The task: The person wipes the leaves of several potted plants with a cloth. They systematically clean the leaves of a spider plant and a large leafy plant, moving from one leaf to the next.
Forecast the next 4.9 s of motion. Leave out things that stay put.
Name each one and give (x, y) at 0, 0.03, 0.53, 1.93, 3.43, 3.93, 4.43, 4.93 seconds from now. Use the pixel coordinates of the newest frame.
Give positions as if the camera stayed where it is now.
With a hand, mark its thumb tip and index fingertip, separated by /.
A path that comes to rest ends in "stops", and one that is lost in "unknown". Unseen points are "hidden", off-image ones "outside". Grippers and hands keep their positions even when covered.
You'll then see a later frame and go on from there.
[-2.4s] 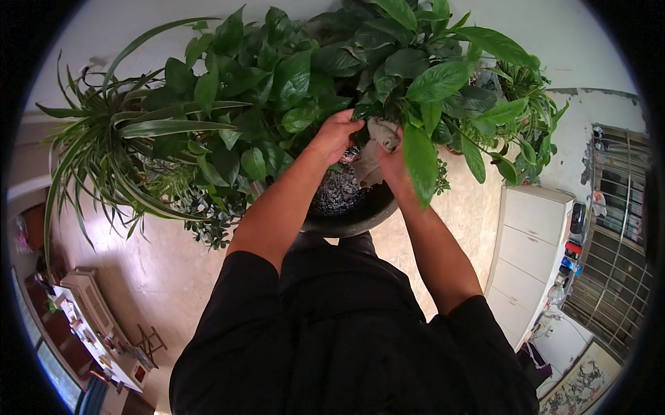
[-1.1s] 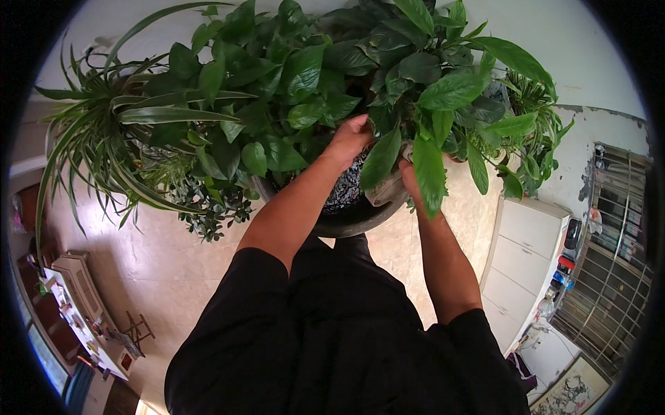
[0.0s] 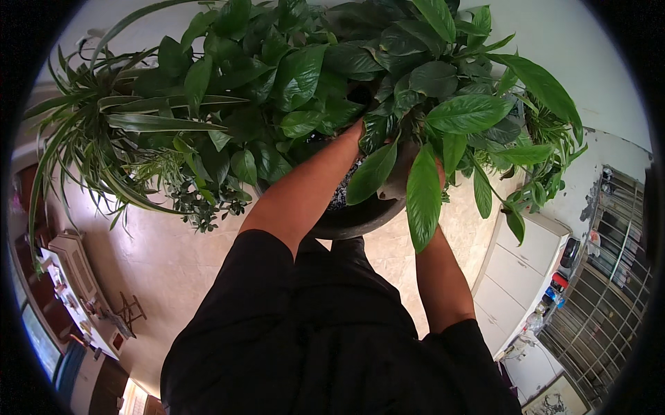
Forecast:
beige-gray cloth: (396, 178) (396, 179) (403, 143) (403, 146) (500, 232) (422, 128) (428, 150) (450, 148)
right hand: (424, 157)/(418, 144) (424, 158)/(418, 145) (414, 136)/(419, 127) (428, 139)/(420, 128) (525, 219)/(533, 188) (453, 113)/(447, 104) (453, 135)/(449, 123) (475, 134)/(471, 123)

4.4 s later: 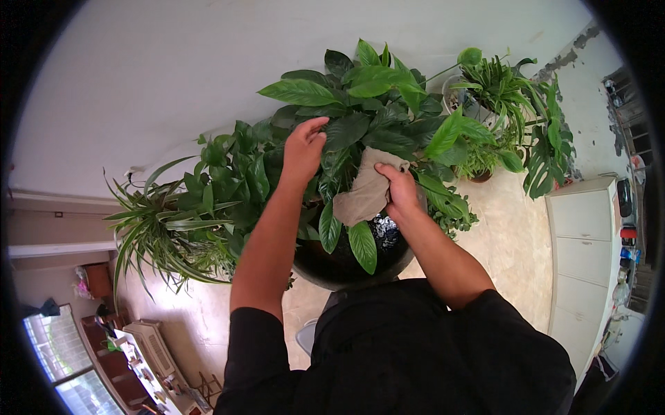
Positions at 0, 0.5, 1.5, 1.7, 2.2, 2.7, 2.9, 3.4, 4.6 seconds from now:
beige-gray cloth: (368, 187) (384, 176) (385, 155) (380, 133) (359, 140) (359, 140) (370, 123) (346, 150) (338, 175)
left hand: (324, 136)/(325, 123) (369, 133)/(360, 118) (362, 131)/(370, 122) (346, 123)/(371, 119) (330, 129)/(360, 124) (332, 131)/(350, 122) (334, 127)/(350, 120) (321, 131)/(347, 124) (312, 140)/(348, 127)
right hand: (379, 165)/(378, 157) (397, 152)/(394, 146) (394, 128)/(394, 121) (381, 130)/(385, 116) (367, 152)/(366, 133) (367, 142)/(363, 121) (372, 127)/(373, 108) (356, 154)/(348, 133) (354, 185)/(337, 161)

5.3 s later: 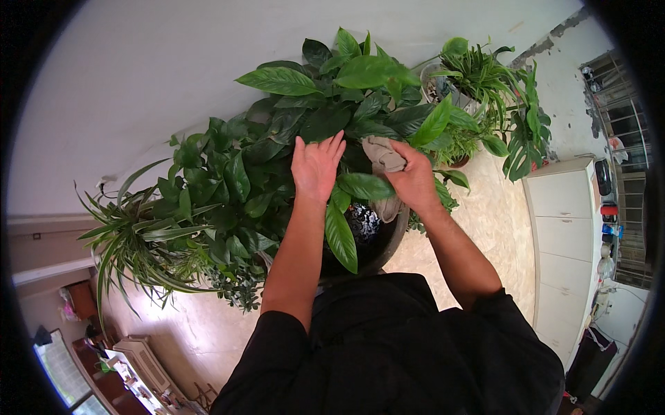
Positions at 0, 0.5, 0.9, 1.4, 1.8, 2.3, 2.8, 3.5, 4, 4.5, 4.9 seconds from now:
beige-gray cloth: (383, 166) (377, 185) (376, 154) (358, 175) (359, 163) (371, 167) (371, 160) (353, 104) (342, 115) (337, 120) (327, 135)
left hand: (300, 137)/(327, 125) (314, 127)/(315, 102) (351, 178)/(356, 148) (306, 137)/(311, 122) (337, 121)/(331, 107) (334, 130)/(330, 109) (348, 108)/(340, 95) (337, 124)/(335, 106) (334, 125)/(333, 107) (319, 116)/(328, 111) (296, 112)/(328, 112)
right hand: (380, 166)/(378, 141) (370, 185)/(369, 160) (373, 138)/(372, 114) (347, 154)/(346, 141) (355, 139)/(356, 133) (369, 138)/(366, 126) (368, 133)/(365, 125) (357, 110)/(359, 102) (349, 118)/(346, 109) (342, 128)/(336, 114) (335, 137)/(328, 120)

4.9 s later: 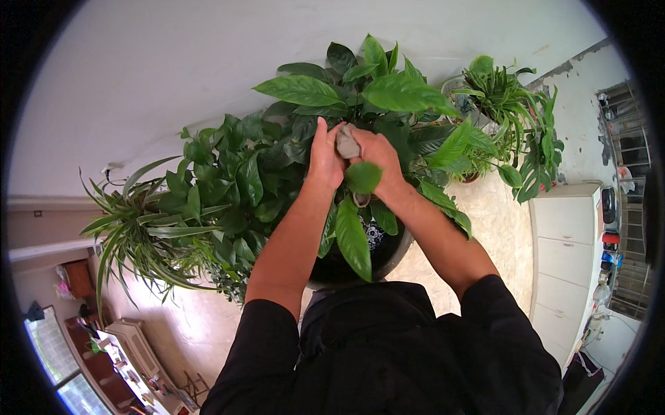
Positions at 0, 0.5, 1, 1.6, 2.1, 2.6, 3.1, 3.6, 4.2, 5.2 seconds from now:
beige-gray cloth: (348, 145) (359, 139) (348, 148) (354, 157) (371, 187) (424, 177) (324, 199) (379, 187) (368, 161) (351, 158)
left hand: (319, 118)/(351, 120) (326, 118)/(359, 121) (317, 122)/(351, 122) (313, 125)/(349, 125) (320, 129)/(345, 126) (332, 174)/(334, 160) (328, 156)/(333, 146) (341, 152)/(340, 144) (347, 156)/(345, 141) (313, 148)/(347, 140)
right hand: (356, 149)/(351, 130) (362, 144)/(359, 127) (349, 167)/(350, 141) (358, 169)/(357, 146) (368, 161)/(366, 143) (431, 169)/(440, 141) (322, 181)/(312, 158) (380, 170)/(378, 149) (369, 141)/(366, 123) (356, 158)/(347, 139)

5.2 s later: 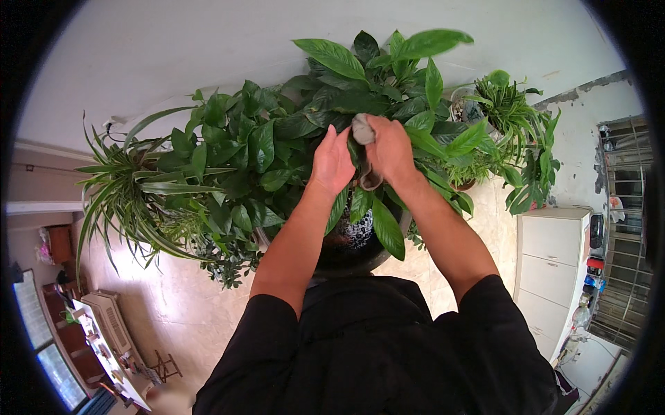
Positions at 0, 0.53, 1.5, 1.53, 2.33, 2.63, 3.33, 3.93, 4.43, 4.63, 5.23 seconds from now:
beige-gray cloth: (364, 138) (352, 159) (351, 199) (351, 201) (327, 151) (373, 130) (356, 168) (365, 145) (363, 149) (353, 140) (362, 155)
left hand: (329, 123)/(360, 122) (319, 125)/(354, 124) (320, 132)/(356, 129) (320, 133)/(355, 130) (306, 115)/(318, 111) (325, 113)/(326, 107) (340, 99)/(346, 106) (335, 114)/(341, 113) (334, 119)/(343, 120) (331, 118)/(344, 116) (331, 119)/(344, 114)
right hand: (368, 139)/(362, 120) (363, 158)/(351, 139) (366, 205)/(349, 181) (365, 208)/(348, 185) (340, 125)/(340, 120) (389, 117)/(388, 109) (354, 148)/(346, 142) (372, 122)/(381, 103) (370, 126)/(375, 112) (356, 127)/(358, 108) (371, 133)/(377, 133)

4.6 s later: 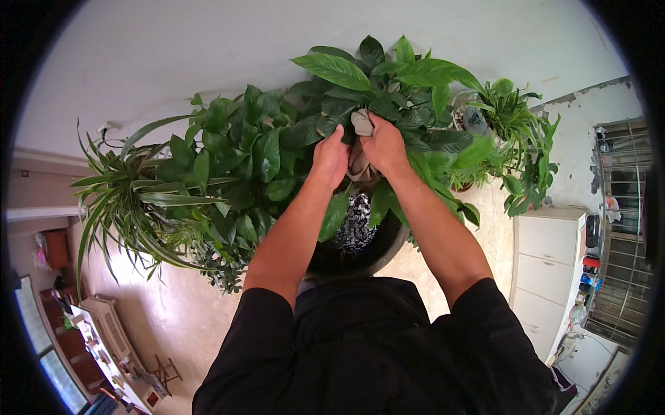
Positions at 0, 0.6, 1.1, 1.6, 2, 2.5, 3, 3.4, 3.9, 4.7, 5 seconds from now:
beige-gray cloth: (361, 148) (368, 163) (368, 163) (367, 159) (369, 159) (365, 155) (361, 156) (356, 145) (325, 154) (344, 153) (338, 169)
left hand: (339, 125)/(351, 123) (339, 127)/(351, 121) (338, 127)/(349, 121) (345, 122)/(349, 118) (339, 122)/(347, 118) (340, 127)/(350, 119) (332, 125)/(347, 119) (329, 127)/(343, 115) (304, 128)/(330, 117) (314, 128)/(340, 123) (304, 134)/(332, 135)
right hand: (364, 135)/(365, 115) (378, 141)/(384, 141) (380, 142)/(384, 139) (371, 137)/(377, 134) (378, 135)/(384, 134) (371, 133)/(375, 131) (367, 136)/(372, 133) (360, 131)/(360, 117) (340, 164)/(324, 138) (353, 161)/(349, 135) (351, 182)/(338, 155)

